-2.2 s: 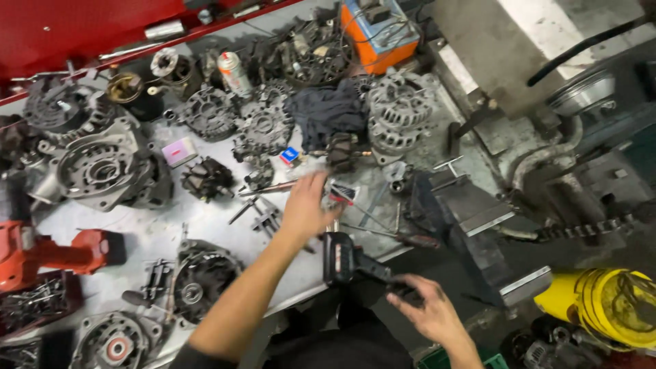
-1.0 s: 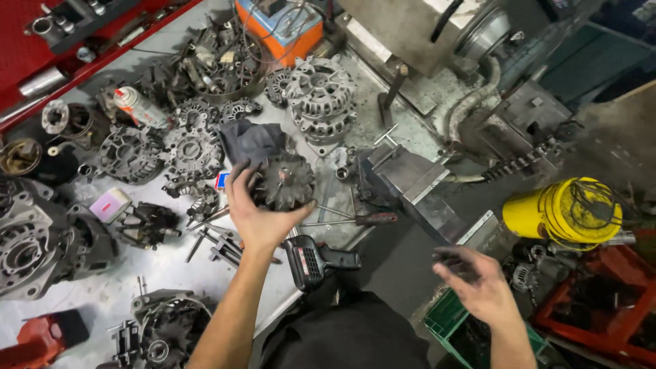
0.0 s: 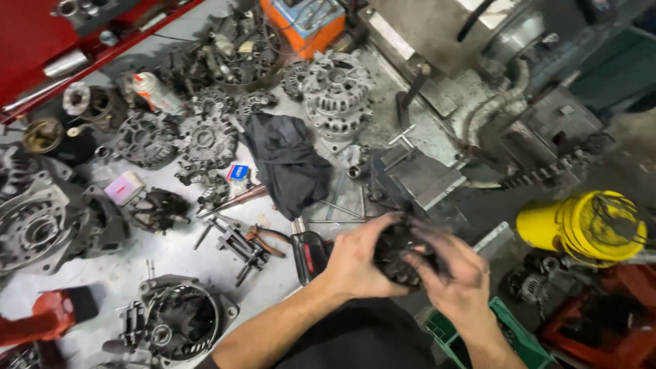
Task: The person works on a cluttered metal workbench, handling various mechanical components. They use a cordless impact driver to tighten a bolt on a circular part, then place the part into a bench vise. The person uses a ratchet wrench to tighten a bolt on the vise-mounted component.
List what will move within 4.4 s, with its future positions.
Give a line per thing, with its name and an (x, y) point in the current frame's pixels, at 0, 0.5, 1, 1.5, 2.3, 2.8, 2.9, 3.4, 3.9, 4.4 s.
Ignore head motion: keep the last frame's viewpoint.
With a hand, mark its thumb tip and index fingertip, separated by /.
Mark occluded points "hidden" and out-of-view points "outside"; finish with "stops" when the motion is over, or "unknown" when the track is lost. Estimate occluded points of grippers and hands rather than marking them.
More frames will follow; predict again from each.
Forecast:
dark alternator rotor with fan and copper-tipped shaft: (404, 253) (478, 215) (471, 216) (465, 219) (460, 219) (461, 218) (463, 216) (472, 216) (478, 217) (472, 221)
steel vise handle: hidden hidden hidden hidden (481, 244) (454, 271) (475, 248) (448, 275) (433, 281) (433, 288)
left hand: (406, 284)/(396, 215) (461, 246)/(479, 181) (455, 245)/(473, 184) (442, 244)/(476, 195) (441, 246)/(467, 193) (447, 245)/(458, 194) (451, 245)/(458, 194) (459, 245)/(477, 184) (466, 245)/(494, 190) (469, 249)/(472, 185)
right hand: (407, 254)/(419, 227) (481, 218)/(494, 206) (469, 216)/(480, 203) (480, 228)/(492, 210) (523, 250)/(515, 253) (507, 273)/(489, 280) (472, 274)/(453, 277) (458, 262)/(440, 262) (474, 281)/(476, 283) (434, 305)/(425, 295)

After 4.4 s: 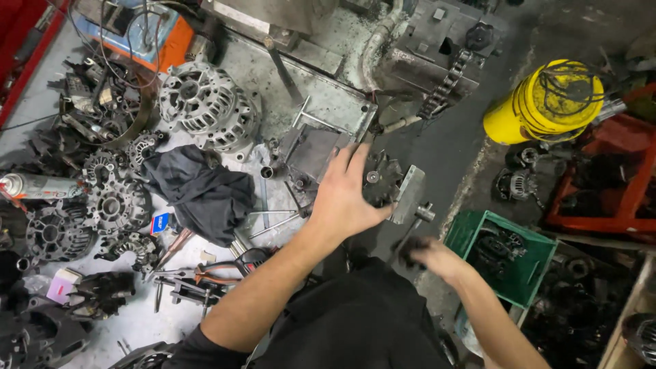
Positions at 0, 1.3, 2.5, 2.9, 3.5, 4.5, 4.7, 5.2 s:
dark alternator rotor with fan and copper-tipped shaft: (379, 179) (367, 186) (318, 276) stops
steel bearing puller with T-handle: (191, 291) (191, 291) (191, 291) (191, 291) (191, 291) (191, 311) (189, 316) (166, 340)
steel vise handle: (409, 234) (414, 250) hidden hidden hidden hidden hidden hidden
left hand: (391, 207)/(364, 141) (392, 211)/(364, 141) (409, 177)/(380, 123) (311, 281)/(290, 267) outside outside outside outside/(183, 333)

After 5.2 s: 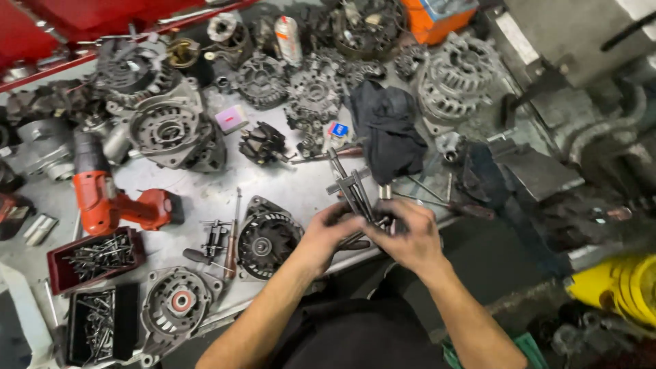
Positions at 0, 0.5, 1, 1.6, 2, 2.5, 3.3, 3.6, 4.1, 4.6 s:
steel bearing puller with T-handle: (356, 198) (523, 232) (614, 217) (647, 203) (649, 197) outside (639, 176) (624, 171) (625, 197) (637, 200)
left hand: (350, 213)/(360, 204) (530, 249)/(532, 221) (605, 222)/(655, 202) (635, 208)/outside (625, 204)/outside (654, 201)/outside (608, 190)/(636, 163) (603, 192)/(623, 166) (601, 205)/(624, 183) (582, 236)/(637, 183)
right hand: (366, 224)/(378, 207) (526, 270)/(538, 231) (582, 235)/(629, 212) (607, 220)/(646, 206) (602, 217)/(647, 205) (648, 205)/outside (643, 207)/(643, 205) (613, 213)/(620, 211) (590, 226)/(606, 203) (604, 219)/(621, 206)

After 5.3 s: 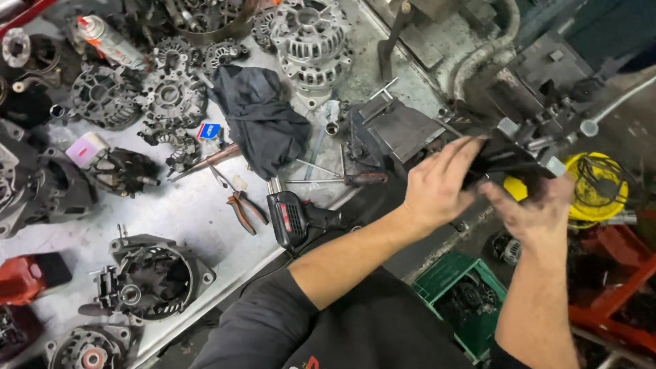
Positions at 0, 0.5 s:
left hand: (475, 186)/(480, 138) (450, 186)/(472, 130)

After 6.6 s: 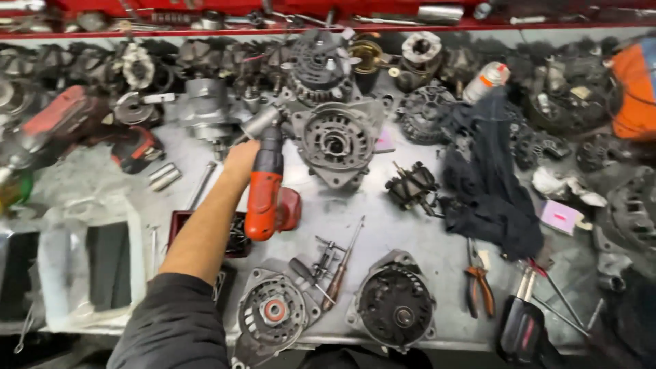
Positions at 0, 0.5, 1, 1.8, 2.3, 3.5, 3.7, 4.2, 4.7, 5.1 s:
chrome deep socket: (260, 123) (280, 124) (411, 214) outside outside outside outside outside outside outside
left hand: (282, 162)/(280, 148) (273, 159)/(267, 149) unknown

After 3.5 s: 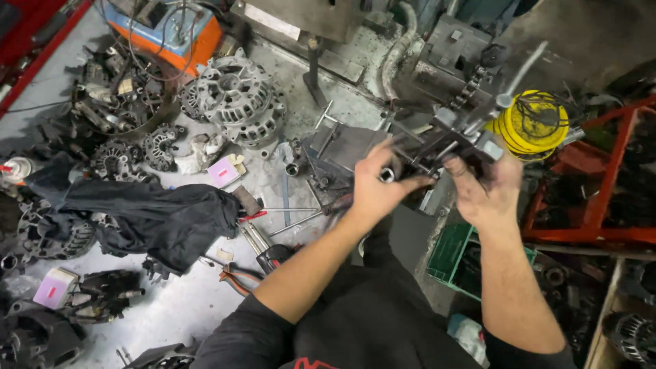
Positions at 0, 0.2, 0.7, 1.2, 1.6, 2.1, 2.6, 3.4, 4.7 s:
steel bearing puller with T-handle: (461, 138) (465, 134) (463, 134) (470, 142) (462, 135) (461, 143) (448, 136) (463, 140) (467, 146)
chrome deep socket: (387, 174) (399, 178) (396, 180) (418, 144) (412, 140) (412, 139) (399, 139) (438, 147) (458, 155)
left hand: (428, 186)/(409, 162) (429, 176)/(403, 177) (426, 179)/(397, 178) (444, 174)/(427, 137) (448, 165)/(423, 146) (446, 166)/(416, 144) (437, 161)/(412, 141) (444, 165)/(442, 134) (470, 169)/(471, 135)
right hand: (447, 157)/(457, 135) (451, 151)/(462, 130) (453, 153)/(458, 131) (462, 167)/(471, 133) (457, 166)/(456, 152) (440, 182)/(438, 164) (422, 181)/(424, 156) (430, 168)/(429, 137) (428, 171)/(432, 149)

